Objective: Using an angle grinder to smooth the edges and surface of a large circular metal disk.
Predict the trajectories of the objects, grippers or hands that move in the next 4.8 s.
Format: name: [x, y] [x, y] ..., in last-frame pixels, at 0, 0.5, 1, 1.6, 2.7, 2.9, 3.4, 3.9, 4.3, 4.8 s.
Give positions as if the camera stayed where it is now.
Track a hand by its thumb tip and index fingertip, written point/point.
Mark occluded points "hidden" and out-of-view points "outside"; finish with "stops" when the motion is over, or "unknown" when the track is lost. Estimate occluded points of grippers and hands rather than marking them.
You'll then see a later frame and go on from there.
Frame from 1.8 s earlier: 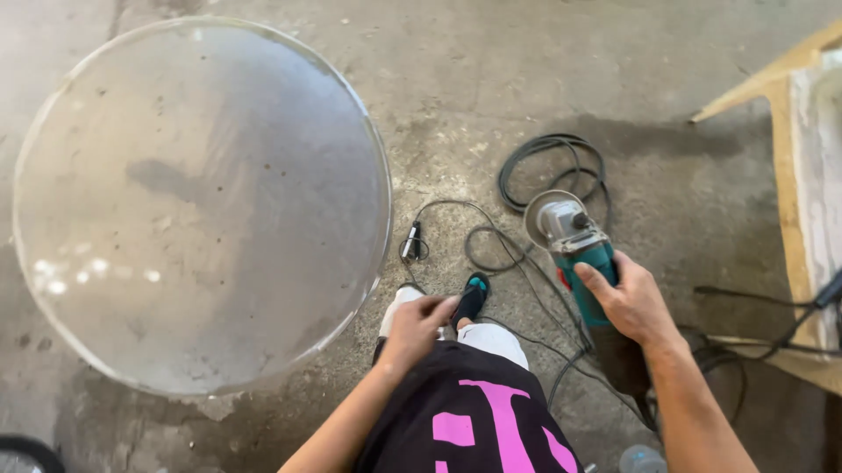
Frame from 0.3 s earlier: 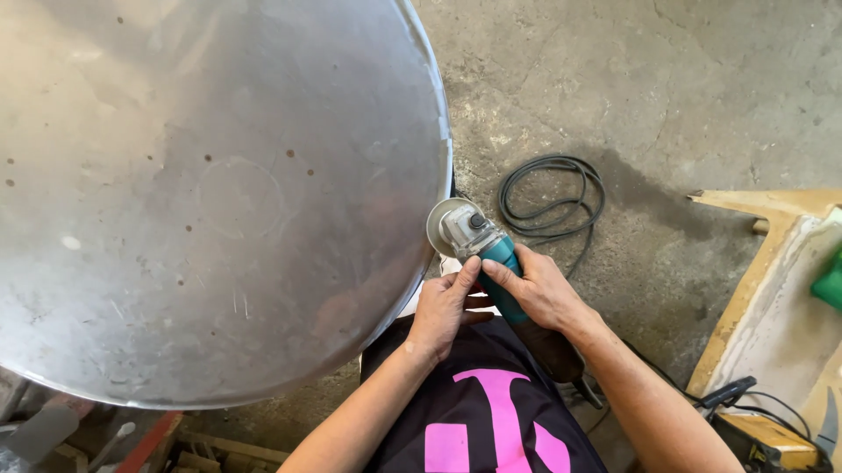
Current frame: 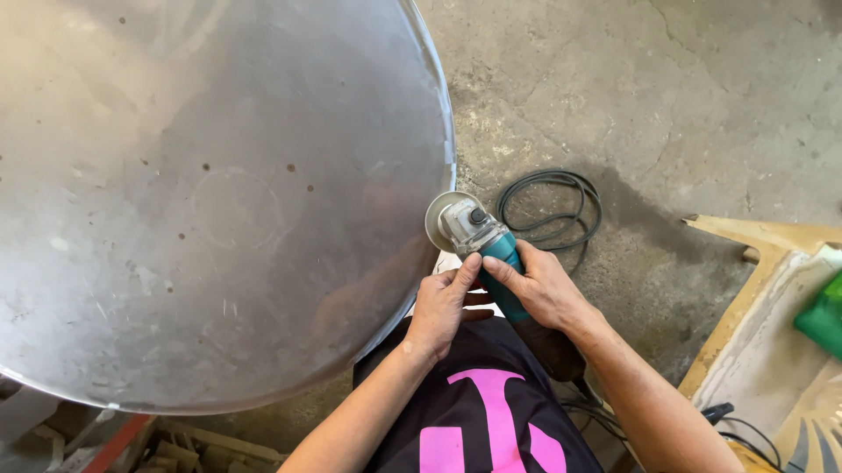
teal and black corded angle grinder: [508, 281] [520, 203] [520, 265] [530, 242] [536, 197] [541, 279] [536, 266] [531, 116] [507, 45] outside
left hand: [470, 257]/[488, 279] [478, 171]/[496, 204] [479, 243]/[497, 266] [488, 220]/[513, 244] [495, 182]/[510, 201] [497, 260]/[517, 273] [492, 245]/[522, 256] [477, 92]/[516, 120] [452, 24]/[496, 60] [363, 176]/[389, 185]
right hand: [487, 261]/[496, 254] [497, 174]/[507, 176] [498, 242]/[507, 238] [507, 223]/[515, 221] [512, 177]/[520, 181] [514, 259]/[521, 251] [509, 244]/[513, 240] [499, 88]/[510, 106] [474, 18]/[490, 44] outside

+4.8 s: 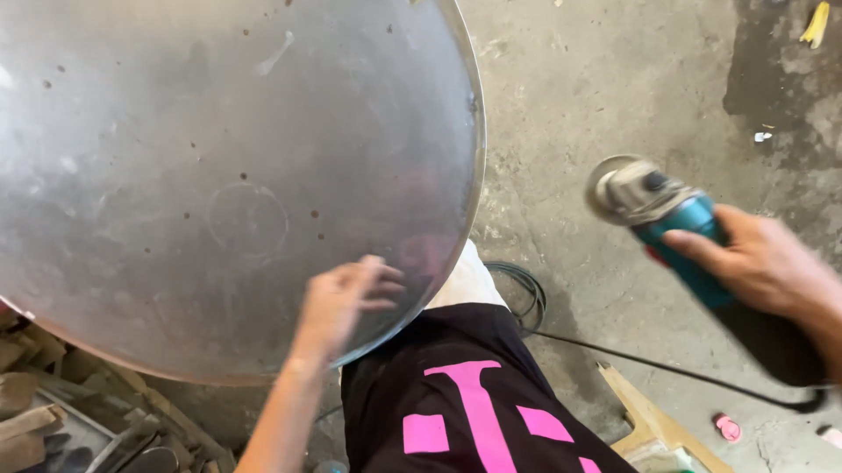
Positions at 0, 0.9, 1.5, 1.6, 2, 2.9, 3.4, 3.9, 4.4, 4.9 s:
teal and black corded angle grinder: [700, 260] [497, 397] [464, 403] [473, 394] [499, 353] [528, 292] [522, 325] [536, 248] [534, 233] [509, 347]
left hand: [373, 267]/[389, 277] [472, 391]/[480, 404] [441, 380]/[453, 391] [448, 370]/[459, 384] [472, 323]/[481, 352] [497, 259]/[509, 290] [491, 291]/[504, 327] [502, 213]/[515, 254] [500, 196]/[511, 239] [480, 311]/[490, 346]
right hand: [670, 243]/[693, 236] [492, 374]/[500, 364] [455, 381]/[464, 371] [462, 371]/[470, 361] [488, 327]/[496, 324] [515, 262]/[520, 266] [511, 292]/[518, 300] [522, 217]/[527, 226] [519, 199]/[525, 213] [499, 312]/[502, 316]

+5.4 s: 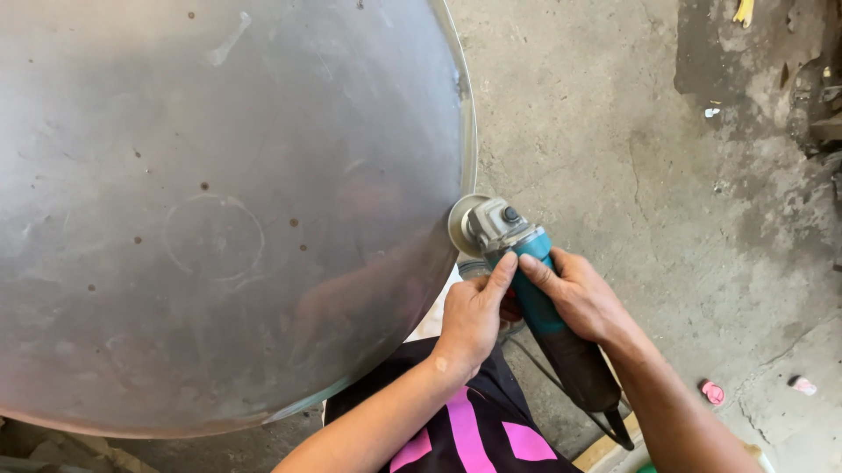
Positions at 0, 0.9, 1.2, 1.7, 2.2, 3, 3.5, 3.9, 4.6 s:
teal and black corded angle grinder: [539, 296] [545, 287] [545, 265] [545, 269] [542, 255] [514, 352] [544, 241] [543, 155] [548, 208]
left hand: [506, 259]/[519, 303] [514, 247]/[524, 291] [514, 227]/[526, 273] [514, 228]/[526, 273] [512, 216]/[521, 266] [491, 314]/[493, 351] [510, 201]/[522, 250] [501, 111]/[520, 169] [510, 165]/[521, 222]
right hand: [525, 260]/[523, 271] [532, 252]/[530, 265] [533, 232]/[531, 248] [533, 233]/[532, 251] [531, 219]/[526, 238] [507, 314]/[505, 321] [528, 207]/[525, 222] [522, 119]/[526, 145] [531, 172]/[529, 196]

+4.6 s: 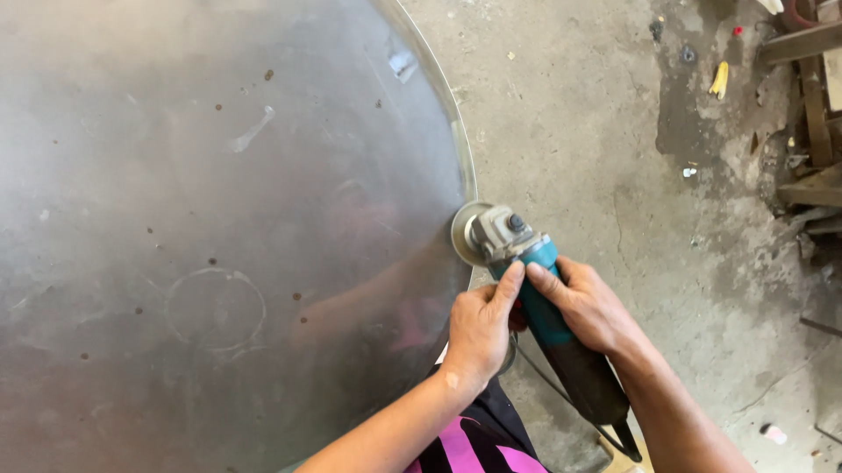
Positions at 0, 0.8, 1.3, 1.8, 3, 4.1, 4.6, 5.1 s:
teal and black corded angle grinder: [546, 305] [540, 270] [541, 281] [541, 278] [503, 135] [540, 222] [490, 96] [527, 204]
left hand: [514, 268]/[521, 315] [507, 232]/[517, 283] [507, 236]/[515, 287] [510, 233]/[516, 283] [460, 85]/[482, 151] [503, 175]/[513, 230] [437, 41]/[463, 108] [489, 156]/[500, 209]
right hand: [531, 269]/[528, 283] [525, 233]/[527, 252] [529, 240]/[526, 259] [529, 234]/[527, 255] [477, 79]/[482, 124] [520, 172]/[519, 203] [456, 38]/[466, 82] [508, 153]/[505, 185]

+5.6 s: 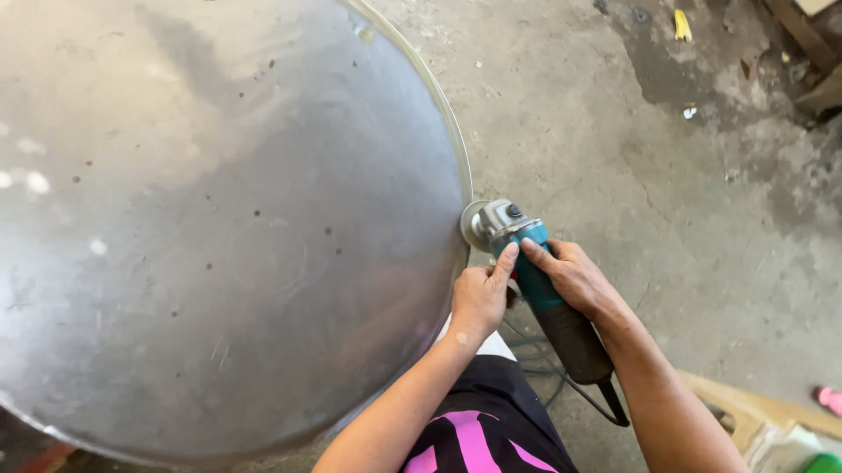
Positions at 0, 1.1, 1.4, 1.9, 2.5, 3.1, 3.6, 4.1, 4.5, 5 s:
teal and black corded angle grinder: [541, 284] [626, 142] [644, 80] [590, 73] outside outside outside outside outside outside
left hand: [507, 246]/[509, 287] [447, 254]/[419, 235] [445, 237]/[415, 228] [565, 73]/[563, 77] outside outside outside outside outside outside
right hand: [527, 238]/[523, 261] [663, 92]/[610, 105] [681, 8]/[617, 49] [560, 46]/[548, 71] outside/[479, 5] outside outside outside outside outside/[436, 1]

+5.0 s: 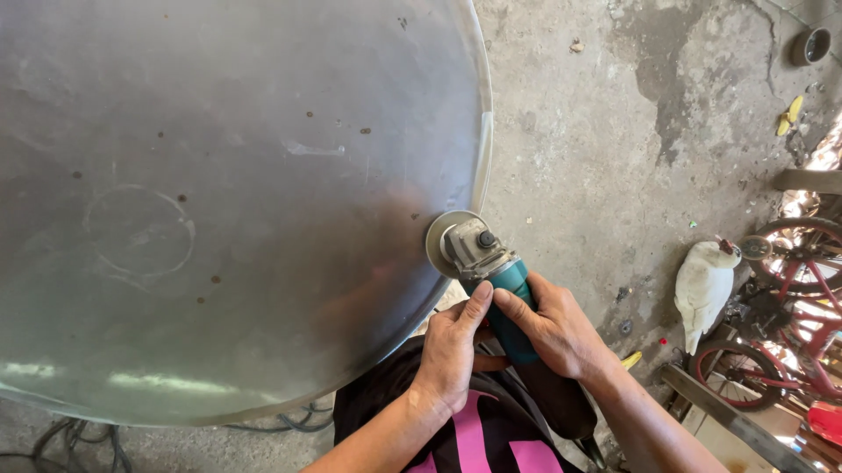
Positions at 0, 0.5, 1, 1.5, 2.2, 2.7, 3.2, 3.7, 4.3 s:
teal and black corded angle grinder: [517, 319] [516, 309] [517, 308] [519, 328] [525, 319] [537, 328] [552, 283] [570, 178] [554, 272]
left hand: [478, 286]/[506, 306] [475, 277]/[506, 295] [477, 275]/[507, 295] [479, 296]/[510, 318] [485, 285]/[516, 307] [505, 289]/[531, 314] [519, 244]/[543, 277] [535, 128]/[553, 170] [521, 231]/[540, 259]
right hand: [498, 292]/[502, 292] [497, 283]/[501, 282] [497, 280]/[501, 280] [500, 303]/[503, 302] [509, 294]/[511, 292] [524, 299]/[523, 301] [538, 254]/[537, 262] [555, 140]/[547, 157] [540, 238]/[534, 246]

